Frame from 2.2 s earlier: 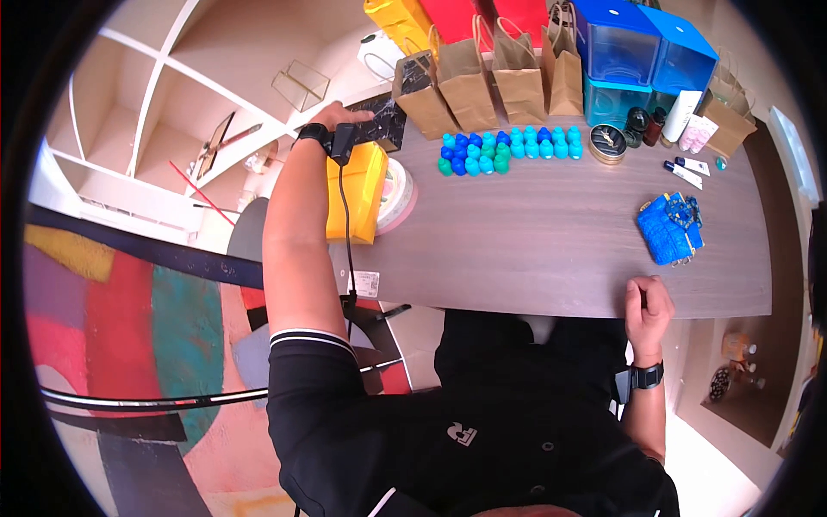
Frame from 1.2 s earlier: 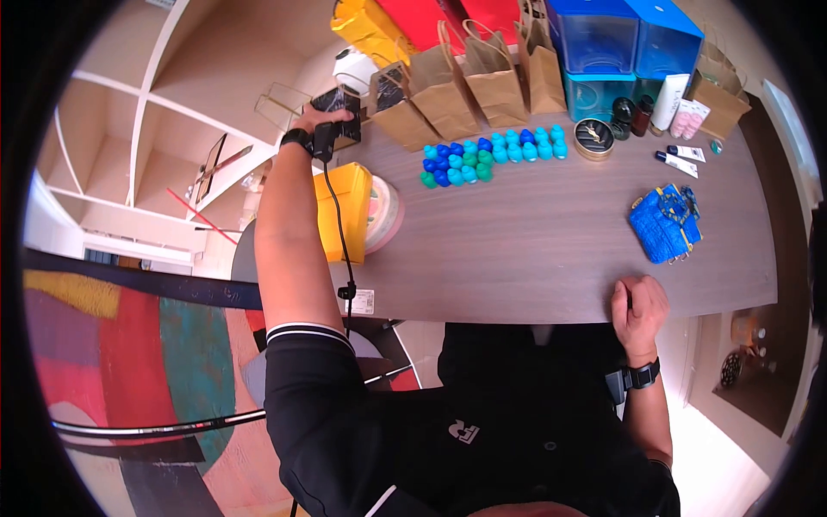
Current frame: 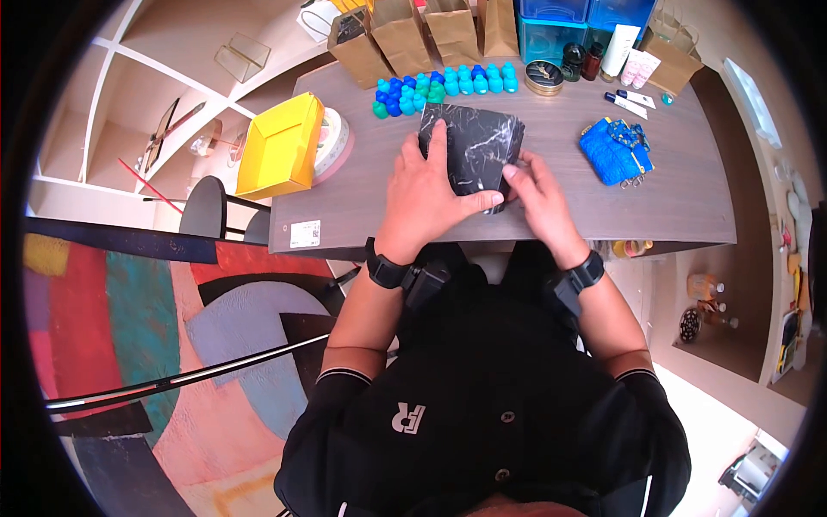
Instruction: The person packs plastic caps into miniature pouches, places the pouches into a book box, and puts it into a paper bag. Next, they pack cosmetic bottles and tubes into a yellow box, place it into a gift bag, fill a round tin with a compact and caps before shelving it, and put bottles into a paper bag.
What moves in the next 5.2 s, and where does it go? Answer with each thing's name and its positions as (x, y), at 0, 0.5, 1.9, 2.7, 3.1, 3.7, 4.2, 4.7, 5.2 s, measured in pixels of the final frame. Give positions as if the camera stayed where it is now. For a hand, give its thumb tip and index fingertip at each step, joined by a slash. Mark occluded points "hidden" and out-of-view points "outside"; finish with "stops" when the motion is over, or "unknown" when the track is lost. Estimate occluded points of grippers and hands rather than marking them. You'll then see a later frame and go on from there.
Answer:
miniature blue pouch: (614, 151) (614, 151) (607, 146) (560, 130) (462, 158) (460, 160) stops
miniature blue pouch: (641, 155) (641, 155) (641, 155) (641, 155) (641, 155) (641, 155) (621, 142) (632, 142) (579, 128)
left hand: (495, 203)/(434, 125) (479, 207)/(440, 153) (359, 186)/(374, 166) (382, 187)/(376, 168) (385, 186)/(383, 170) (388, 187)/(389, 170) stops
right hand: (509, 168)/(511, 159) (507, 146)/(513, 158) (603, 149)/(627, 138) (581, 130)/(573, 119) (475, 159)/(463, 147) (473, 167)/(469, 157) (607, 139)/(625, 127) (622, 145)/(635, 137) (584, 123)/(576, 106)

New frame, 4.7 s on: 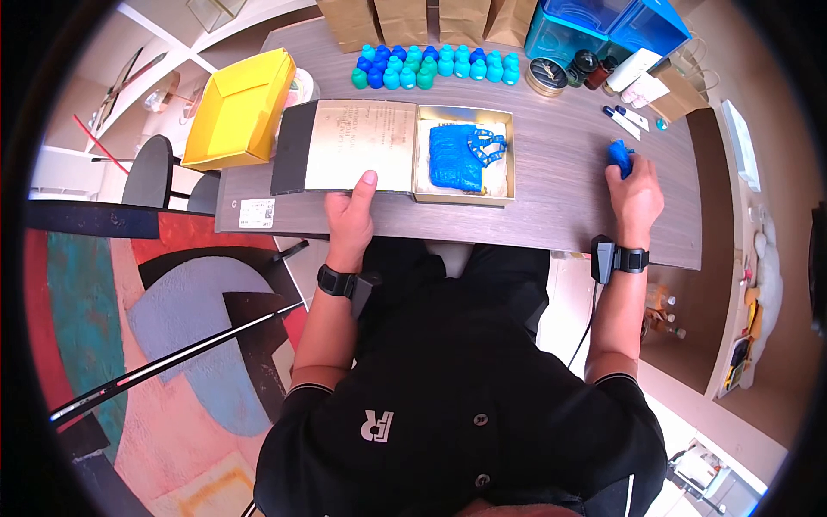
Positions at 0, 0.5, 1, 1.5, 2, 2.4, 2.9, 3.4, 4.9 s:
black marble-patterned book box: (461, 154) (463, 154) (459, 154) (458, 155) (457, 155) (456, 153) (456, 152) (456, 151) (477, 149)
miniature blue pouch: (620, 159) (578, 141) (488, 154) (475, 160) (471, 159) (468, 157) (461, 157) (463, 152) hidden
right hand: (617, 165)/(630, 159) (600, 145)/(594, 123) (512, 148)/(523, 116) (493, 174)/(494, 153) (479, 183)/(471, 152) (465, 202)/(465, 179) (456, 195)/(457, 180) (455, 182)/(465, 177) (567, 141)/(558, 115)

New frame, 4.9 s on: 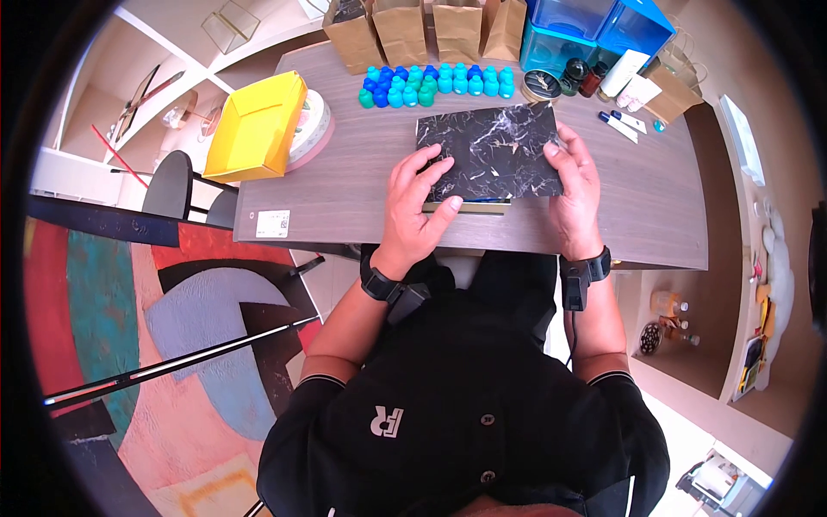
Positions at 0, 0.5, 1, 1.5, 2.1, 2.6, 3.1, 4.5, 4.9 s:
black marble-patterned book box: (470, 158) (463, 163) (456, 163) (446, 152) outside outside outside outside outside
left hand: (457, 201)/(447, 159) (450, 198)/(438, 161) (431, 189)/(418, 155) (416, 194)/(403, 157) (404, 195)/(398, 164) (403, 197)/(397, 166) (404, 197)/(398, 168) (393, 46)/(396, 18) (390, 42)/(387, 21)
right hand: (553, 144)/(546, 121) (542, 171)/(545, 158) (506, 167)/(511, 165) (479, 127)/(491, 95) outside outside outside outside outside

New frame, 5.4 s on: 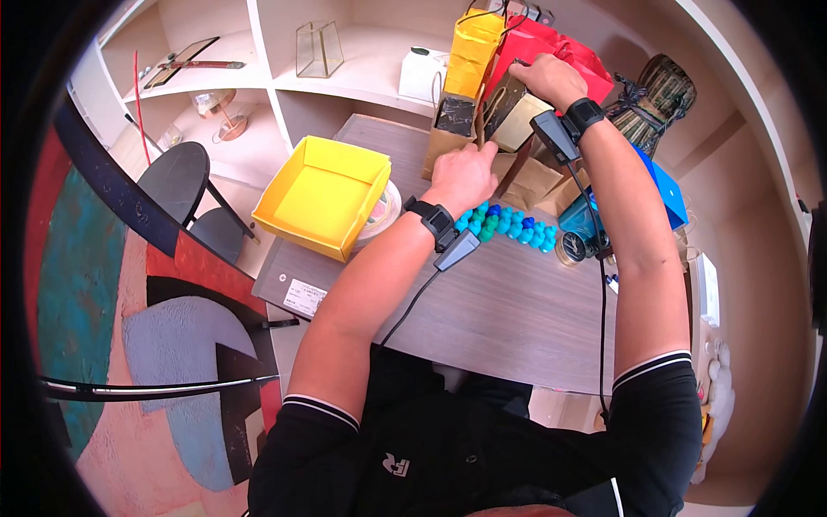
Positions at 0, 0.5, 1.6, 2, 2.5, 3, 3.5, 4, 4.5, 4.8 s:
black marble-patterned book box: (516, 110) (512, 111) (511, 117) (510, 117) (500, 128) stops
left hand: (489, 175)/(485, 156) (488, 173)/(478, 150) (482, 167)/(478, 147) (481, 165)/(474, 149) (482, 169)/(472, 153) (496, 187)/(488, 173) (493, 190)/(484, 171) (482, 144)/(486, 116) (473, 149)/(486, 127) (463, 152)/(489, 134)
right hand: (512, 69)/(536, 74) (514, 69)/(535, 74) (502, 72)/(525, 75) (505, 73)/(528, 77) (493, 94)/(513, 102) (513, 139)/(519, 138) (518, 157)/(516, 150) (614, 211)/(612, 204) (577, 275)/(573, 273) (571, 276)/(566, 275)

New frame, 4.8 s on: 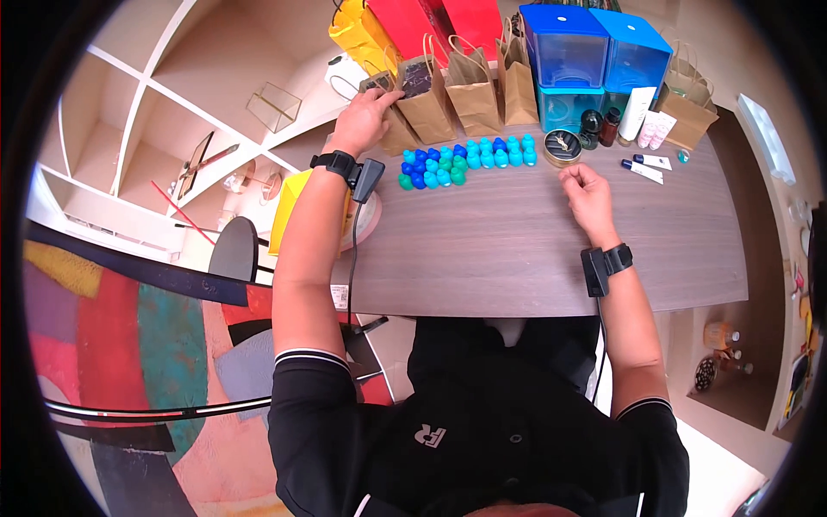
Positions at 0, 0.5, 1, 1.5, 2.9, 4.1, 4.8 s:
yellow open box: (292, 211) (292, 211) (292, 211) (309, 210) (507, 251) stops
left hand: (388, 121)/(399, 93) (378, 114)/(389, 100) (310, 131)/(295, 102) (272, 220)/(269, 229) (460, 269)/(447, 240) stops
right hand: (564, 178)/(560, 179) (561, 179)/(557, 181) (561, 178)/(557, 179) (560, 182)/(558, 183) (577, 228)/(576, 224) (642, 91)/(635, 80) (651, 84)/(647, 78)

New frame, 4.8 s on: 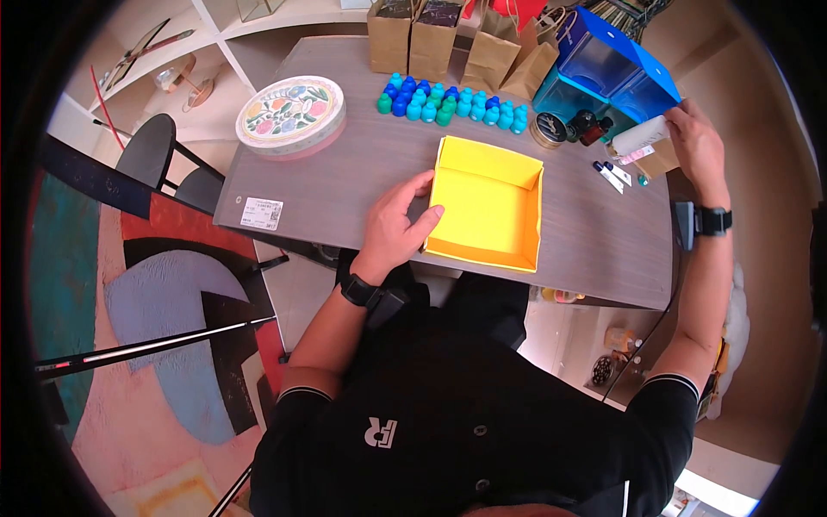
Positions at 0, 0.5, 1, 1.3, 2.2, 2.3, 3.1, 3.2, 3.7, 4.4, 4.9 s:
large white tube with gold cap: (638, 137) (514, 174) (485, 179) stops
pair of pink tubes: (636, 154) (636, 154) (636, 154) (636, 154) (630, 148) (628, 147) (504, 196) (497, 193) (481, 208) stops
right hand: (672, 121)/(669, 115) (566, 171)/(564, 174) (536, 183)/(543, 177) (592, 164)/(593, 160) (644, 142)/(644, 138) (644, 142)/(643, 139) (529, 186)/(527, 191) (524, 189)/(522, 194) (500, 222)/(502, 204) (587, 173)/(592, 162) (605, 185)/(603, 167)

